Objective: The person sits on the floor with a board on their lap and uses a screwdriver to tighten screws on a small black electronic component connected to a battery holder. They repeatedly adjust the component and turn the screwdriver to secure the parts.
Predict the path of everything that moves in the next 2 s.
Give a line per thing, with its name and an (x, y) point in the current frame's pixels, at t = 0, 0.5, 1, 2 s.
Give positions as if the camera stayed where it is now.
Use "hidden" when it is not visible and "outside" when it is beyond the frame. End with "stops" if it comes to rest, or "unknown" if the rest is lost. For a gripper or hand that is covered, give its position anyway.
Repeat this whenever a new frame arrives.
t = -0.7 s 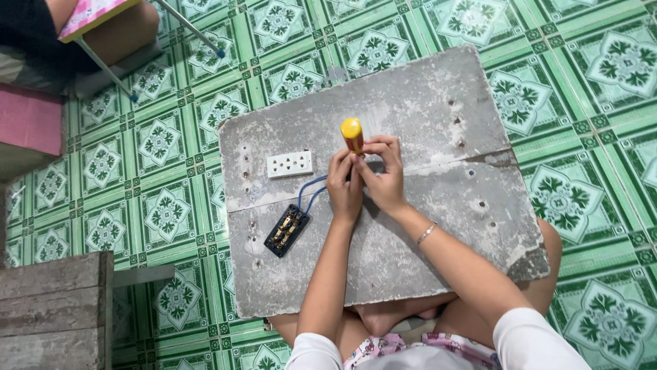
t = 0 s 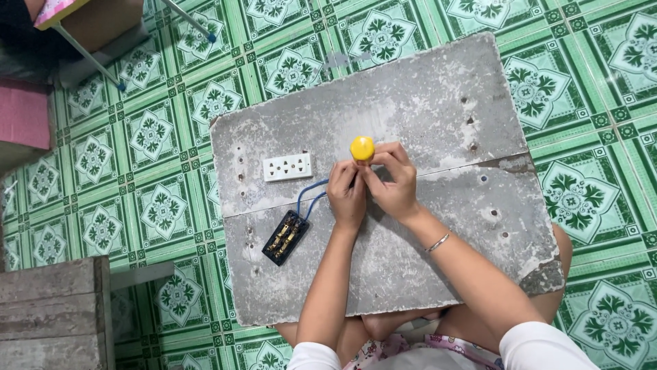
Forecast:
yellow and red screwdriver: (362, 151) (355, 146) (374, 140) (358, 133)

